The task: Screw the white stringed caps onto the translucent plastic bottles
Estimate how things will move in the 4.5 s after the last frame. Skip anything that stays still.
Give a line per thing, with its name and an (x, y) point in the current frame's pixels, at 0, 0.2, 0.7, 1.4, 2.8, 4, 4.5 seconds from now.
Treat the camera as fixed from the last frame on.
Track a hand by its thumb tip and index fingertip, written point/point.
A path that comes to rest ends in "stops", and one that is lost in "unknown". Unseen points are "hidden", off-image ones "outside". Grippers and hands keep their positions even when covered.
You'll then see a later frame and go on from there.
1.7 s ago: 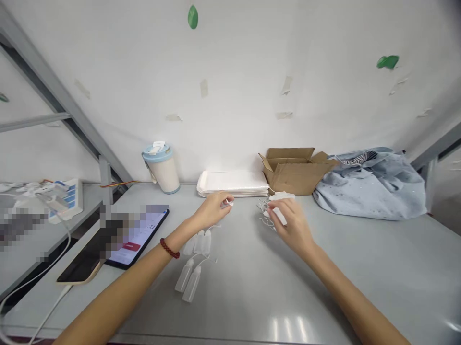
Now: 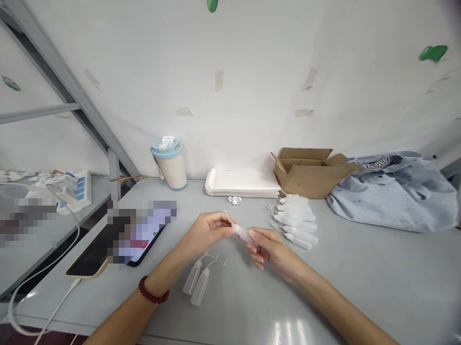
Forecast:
translucent plastic bottle: (246, 237) (246, 234) (249, 236) (251, 233) (249, 237) (302, 202) hidden
white stringed cap: (235, 226) (237, 228) (239, 229) (242, 232) (240, 238) (291, 197) hidden
left hand: (239, 230)/(238, 227) (239, 231)/(239, 228) (239, 228)/(241, 234) (244, 233)/(244, 237) (243, 240)/(240, 250) (227, 220)/(230, 216) (230, 207)/(236, 203)
right hand: (249, 229)/(249, 245) (249, 228)/(245, 233) (252, 224)/(250, 232) (253, 226)/(256, 239) (253, 229)/(248, 241) (297, 200)/(292, 199) (262, 227)/(256, 230)

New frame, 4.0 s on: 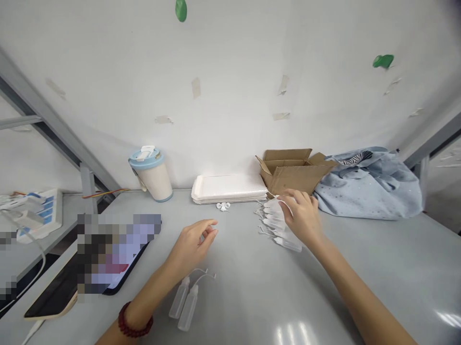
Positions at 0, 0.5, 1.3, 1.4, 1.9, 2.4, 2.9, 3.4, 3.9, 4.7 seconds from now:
translucent plastic bottle: (188, 310) (188, 310) (188, 310) (188, 310) (189, 307) (199, 297) (219, 276) (228, 251) (233, 257) (238, 238)
white stringed cap: hidden hidden hidden hidden (228, 225) (212, 220) (215, 225) (215, 234) (224, 239) (231, 235)
left hand: (215, 230)/(217, 225) (217, 215)/(224, 209) (220, 215)/(229, 211) (221, 215)/(231, 213) (229, 225)/(226, 231) (217, 221)/(210, 225) (221, 229)/(216, 229) (222, 241)/(217, 238) (225, 242)/(227, 242) (233, 236)/(231, 244)
right hand: (283, 202)/(278, 200) (251, 233)/(245, 236) (212, 314)/(200, 304) (211, 320)/(197, 308) outside/(183, 318) (195, 336)/(200, 321) (214, 296)/(217, 293) (234, 267)/(224, 267) (243, 259)/(244, 266) (243, 235)/(241, 239)

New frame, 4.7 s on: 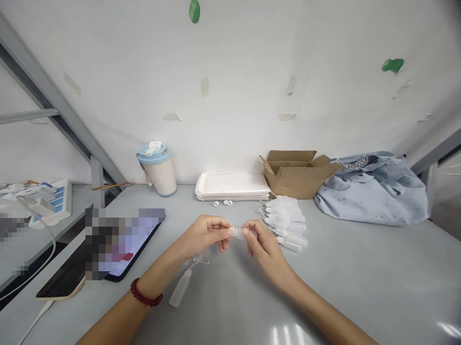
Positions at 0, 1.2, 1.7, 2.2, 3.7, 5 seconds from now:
translucent plastic bottle: (240, 234) (246, 236) (245, 234) (250, 245) (249, 238) hidden
white stringed cap: (233, 231) (235, 232) (237, 231) (238, 240) (238, 237) hidden
left hand: (235, 232)/(233, 240) (236, 229)/(231, 245) (238, 230)/(239, 239) (241, 241)/(239, 252) (238, 240)/(238, 246) (205, 217)/(206, 217)
right hand: (245, 231)/(243, 236) (238, 237)/(243, 240) (242, 236)/(243, 239) (242, 230)/(250, 255) (242, 238)/(243, 244) (246, 231)/(242, 228)

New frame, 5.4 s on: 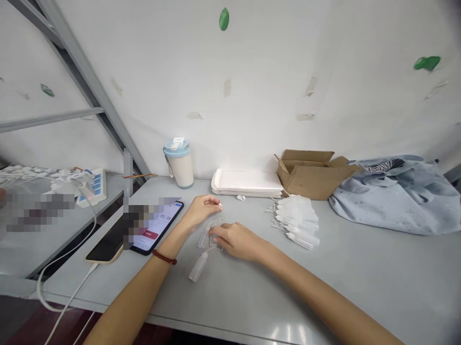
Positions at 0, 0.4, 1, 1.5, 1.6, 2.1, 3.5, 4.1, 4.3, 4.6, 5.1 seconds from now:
translucent plastic bottle: (213, 240) (225, 231) (243, 226) (246, 236) (247, 236) (258, 230) (258, 230) (256, 223) (257, 227) (255, 229) (253, 229)
white stringed cap: (220, 204) (223, 212) (236, 213) (244, 218) (243, 218) (247, 220) (247, 222) (249, 216) (248, 222) (247, 225) (246, 225)
left hand: (225, 207)/(220, 205) (228, 212)/(224, 209) (238, 214)/(235, 212) (244, 217)/(246, 216) (244, 217)/(245, 215) (246, 219)/(244, 218) (248, 221)/(248, 210) (245, 217)/(238, 220) (247, 218)/(248, 229) (249, 222)/(246, 238) (249, 227)/(253, 232)
right hand: (217, 237)/(210, 237) (226, 237)/(221, 238) (247, 235)/(239, 233) (251, 242)/(246, 244) (254, 240)/(247, 243) (260, 224)/(260, 230) (260, 220)/(259, 225) (258, 219)/(256, 230) (258, 227)/(251, 226) (258, 229)/(250, 227) (258, 219)/(260, 238)

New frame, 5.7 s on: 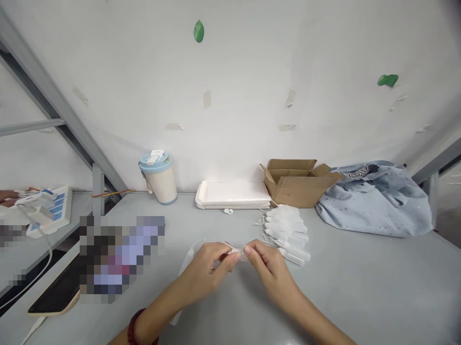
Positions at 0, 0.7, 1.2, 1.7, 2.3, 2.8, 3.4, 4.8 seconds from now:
translucent plastic bottle: (243, 254) (271, 221) (286, 207) (289, 208) hidden hidden hidden hidden
translucent plastic bottle: (175, 317) (175, 317) (175, 317) (175, 317) (175, 317) (172, 313) (211, 278) (240, 248)
white stringed cap: (236, 251) (262, 218) (274, 203) (276, 206) hidden hidden hidden hidden
white stringed cap: hidden hidden hidden (231, 211) (220, 212) (218, 224) (216, 227) (228, 237)
left hand: (237, 251)/(228, 272) (224, 236)/(229, 237) (218, 217)/(225, 216) (226, 214)/(229, 215) (217, 215)/(222, 212) (221, 225)/(215, 229) (222, 228)/(214, 231) (230, 239)/(233, 239)
right hand: (246, 246)/(249, 265) (274, 219)/(269, 222) (283, 206)/(280, 200) (283, 214)/(277, 214) (243, 254)/(236, 259) (187, 334)/(178, 303) (211, 296)/(207, 288) (245, 244)/(253, 250)

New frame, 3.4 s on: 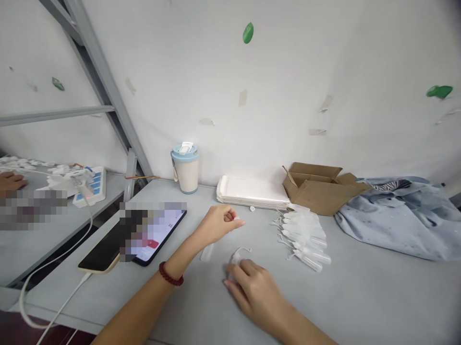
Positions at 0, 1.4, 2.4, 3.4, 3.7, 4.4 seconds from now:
translucent plastic bottle: (233, 265) (270, 240) (276, 244) stops
white stringed cap: (238, 219) (253, 230) (260, 244) stops
left hand: (245, 221)/(236, 223) (255, 231)/(256, 233) (263, 240)/(253, 255) (265, 250)/(255, 246) (266, 243)/(259, 243) (265, 248)/(257, 257)
right hand: (230, 282)/(226, 275) (269, 238)/(276, 246) (268, 237)/(276, 247) (265, 233)/(273, 245) (266, 230)/(274, 244) (267, 230)/(277, 244)

